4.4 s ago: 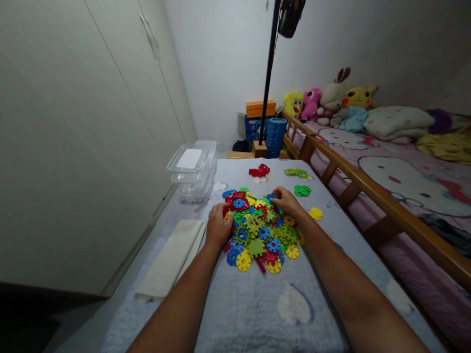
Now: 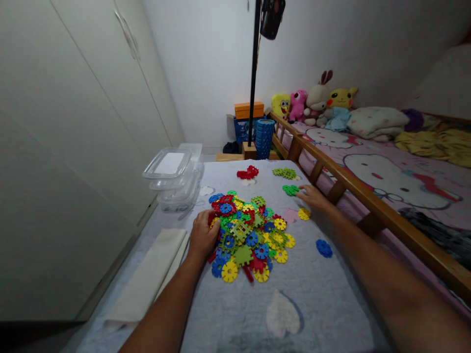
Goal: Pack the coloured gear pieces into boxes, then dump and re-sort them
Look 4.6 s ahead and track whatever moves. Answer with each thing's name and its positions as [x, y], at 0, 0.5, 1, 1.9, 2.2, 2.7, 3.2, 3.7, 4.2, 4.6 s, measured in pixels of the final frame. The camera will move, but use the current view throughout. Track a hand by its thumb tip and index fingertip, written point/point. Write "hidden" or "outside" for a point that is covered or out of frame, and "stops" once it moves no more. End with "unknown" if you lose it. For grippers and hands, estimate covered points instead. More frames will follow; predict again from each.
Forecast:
olive green square gear piece: [258, 202] [258, 202] [258, 202] [260, 196] [276, 175] [280, 173] [285, 172] stops

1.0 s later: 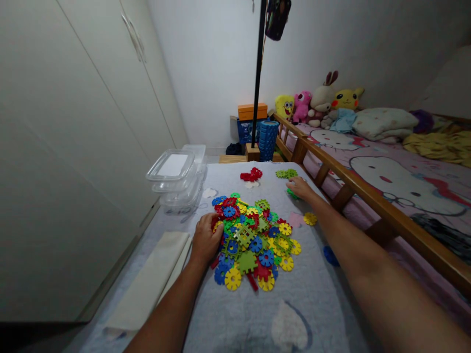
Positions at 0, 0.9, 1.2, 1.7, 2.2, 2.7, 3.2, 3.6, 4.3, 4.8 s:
olive green square gear piece: [262, 205] [264, 200] [281, 177] [285, 176] [290, 174] stops
red toothed gear piece: hidden hidden [262, 209] [262, 209] [262, 209] [262, 209] [262, 209] [264, 209] [258, 176] [250, 173]
right hand: [287, 185]/[286, 183] [272, 203]/[269, 204] [284, 182]/[284, 181] unknown

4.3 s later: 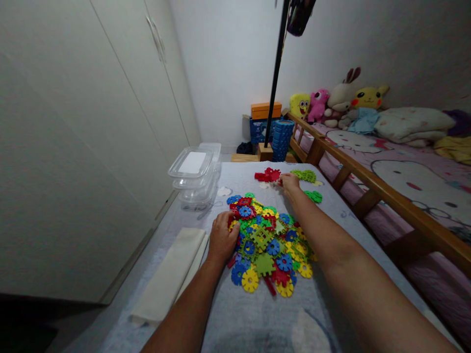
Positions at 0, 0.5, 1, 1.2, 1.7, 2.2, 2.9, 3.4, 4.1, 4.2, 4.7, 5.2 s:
red open-centred gear piece: hidden [270, 220] [270, 220] [270, 220] [270, 225] [273, 214] [271, 175] stops
olive green toothed gear piece: hidden hidden hidden hidden hidden hidden [280, 228] [280, 228] [279, 228] [280, 228] [285, 223] [291, 211]
left hand: [237, 223]/[237, 217] [237, 224]/[238, 217] [237, 224]/[237, 217] [239, 225]/[239, 216] [240, 226]/[239, 215] [239, 225]/[237, 214] [239, 224]/[238, 214] [239, 225]/[237, 215] [248, 206]/[245, 198] [249, 199]/[245, 194] [259, 209]/[257, 211] [262, 226]/[267, 219]
right hand: [277, 177]/[280, 176] [269, 179]/[264, 176] [279, 197]/[275, 195] [275, 218]/[272, 213] [271, 238]/[264, 226] [274, 206]/[273, 209] [272, 176]/[276, 175] [282, 202]/[281, 199] [282, 225]/[280, 223] [284, 225]/[282, 224] [290, 218]/[289, 218] [295, 215]/[297, 213]

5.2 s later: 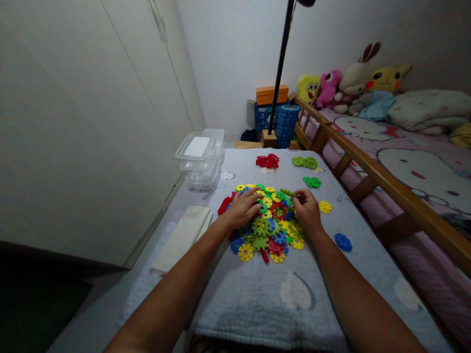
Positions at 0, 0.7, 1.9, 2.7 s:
dark red gear piece: [226, 204] [240, 197] stops
left hand: [260, 205]/[265, 200] [249, 205]/[246, 195] [244, 200]/[240, 189] [237, 204]/[238, 190]

